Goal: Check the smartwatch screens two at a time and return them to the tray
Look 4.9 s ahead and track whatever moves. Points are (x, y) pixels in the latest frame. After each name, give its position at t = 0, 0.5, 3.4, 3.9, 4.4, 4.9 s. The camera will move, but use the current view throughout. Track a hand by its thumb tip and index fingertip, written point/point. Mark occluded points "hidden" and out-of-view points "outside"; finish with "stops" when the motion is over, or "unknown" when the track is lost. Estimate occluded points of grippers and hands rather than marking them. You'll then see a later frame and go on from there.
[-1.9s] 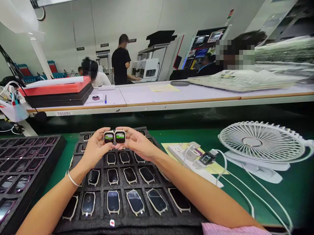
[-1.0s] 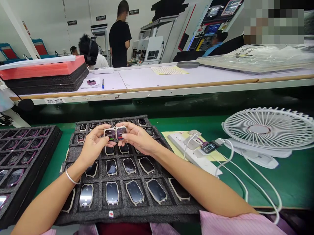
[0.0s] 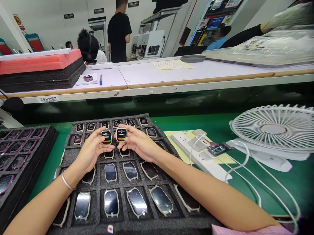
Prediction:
silver-cased smartwatch: (121, 134) (121, 135) (126, 131) (134, 135) (146, 140) (122, 136)
left hand: (106, 136)/(106, 128) (111, 142)/(107, 127) unknown
right hand: (123, 140)/(118, 127) (124, 142)/(117, 125) (131, 127)/(122, 124) unknown

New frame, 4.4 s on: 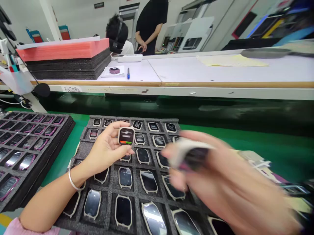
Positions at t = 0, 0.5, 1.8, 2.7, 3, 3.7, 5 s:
silver-cased smartwatch: (126, 136) (128, 139) (130, 142) (130, 142) (130, 141) (127, 142) (130, 140)
silver-cased smartwatch: (191, 155) (147, 140) (147, 143) (146, 144) (147, 143) (148, 145) (148, 141)
left hand: (135, 148)/(129, 127) (135, 146)/(130, 130) (133, 144)/(131, 134) (135, 144)/(132, 134) (135, 145)/(131, 133) (133, 139)/(129, 136) (134, 145)/(132, 132)
right hand: (187, 146)/(161, 141) (146, 147)/(142, 132) (147, 152)/(142, 135) (145, 146)/(141, 136) (146, 148)/(142, 135) (149, 140)/(143, 137) (150, 150)/(144, 133)

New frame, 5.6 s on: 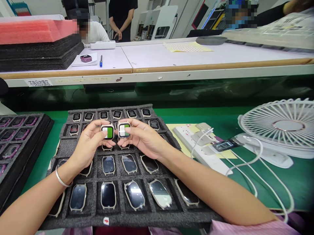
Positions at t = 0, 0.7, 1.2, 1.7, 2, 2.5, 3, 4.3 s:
silver-cased smartwatch: (107, 132) (108, 130) (110, 130) (110, 132) (110, 131) (111, 129) (106, 134) (67, 146)
left hand: (109, 131)/(108, 124) (111, 133)/(108, 123) (114, 138)/(110, 122) (111, 131)/(111, 124) (112, 133)/(110, 123) (115, 138)/(112, 119) (110, 130)/(109, 126) (106, 143)/(101, 141)
right hand: (124, 130)/(120, 123) (121, 133)/(120, 124) (122, 137)/(120, 121) (122, 129)/(122, 123) (122, 134)/(122, 123) (125, 138)/(122, 122) (125, 124)/(122, 123) (131, 127)/(129, 126)

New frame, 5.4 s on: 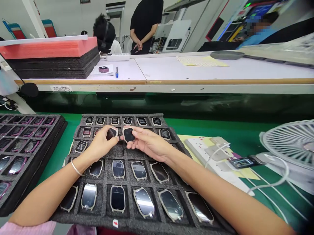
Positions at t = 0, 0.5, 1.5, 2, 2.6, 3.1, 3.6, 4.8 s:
left hand: (118, 137)/(118, 132) (118, 139)/(118, 131) (119, 140)/(119, 130) (118, 140)/(118, 130) (118, 140)/(118, 129) (118, 140)/(119, 130) (118, 141)/(119, 130) (117, 128)/(118, 123)
right hand: (130, 131)/(123, 128) (131, 142)/(122, 133) (134, 144)/(121, 132) (134, 143)/(121, 132) (135, 143)/(122, 132) (135, 143)/(122, 132) (135, 144)/(122, 132) (134, 130)/(129, 127)

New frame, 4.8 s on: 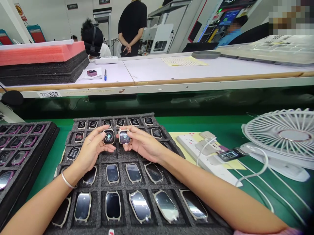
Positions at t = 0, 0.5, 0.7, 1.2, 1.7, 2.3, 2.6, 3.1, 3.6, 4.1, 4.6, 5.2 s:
silver-cased smartwatch: (109, 136) (110, 139) (110, 139) (110, 139) (112, 140) (112, 142) (112, 142) (112, 141) (112, 139) (110, 144) (108, 156) (110, 137)
silver-cased smartwatch: (124, 136) (124, 138) (124, 138) (124, 138) (125, 138) (126, 139) (126, 138) (125, 139) (125, 137) (125, 158) (126, 145) (126, 136)
left hand: (107, 132)/(109, 126) (112, 139)/(110, 132) (112, 140)/(111, 132) (113, 140)/(110, 132) (113, 142)/(112, 133) (111, 139)/(113, 135) (112, 140)/(113, 135) (113, 141)/(113, 135) (116, 143)/(114, 130) unknown
right hand: (125, 133)/(120, 130) (123, 141)/(120, 131) (123, 140)/(120, 131) (123, 143)/(120, 131) (122, 143)/(121, 132) (123, 140)/(121, 133) (123, 142)/(121, 134) (124, 142)/(121, 134) (123, 142)/(120, 131) (129, 173)/(118, 143) unknown

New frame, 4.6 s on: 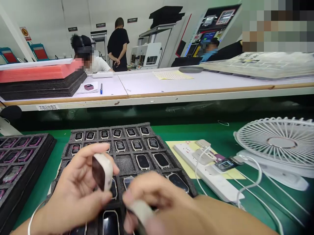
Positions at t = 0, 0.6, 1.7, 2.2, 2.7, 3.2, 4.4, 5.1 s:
silver-cased smartwatch: (102, 172) (107, 149) (107, 150) (108, 150) (107, 148) (107, 148) (111, 151) (110, 150)
silver-cased smartwatch: (121, 158) (122, 148) stops
left hand: (113, 191)/(105, 147) (108, 146)/(106, 137) (102, 143)/(108, 140) (102, 143)/(108, 140) (110, 158)/(109, 138) (111, 156)/(108, 138) (111, 153)/(111, 140) (110, 155)/(110, 140)

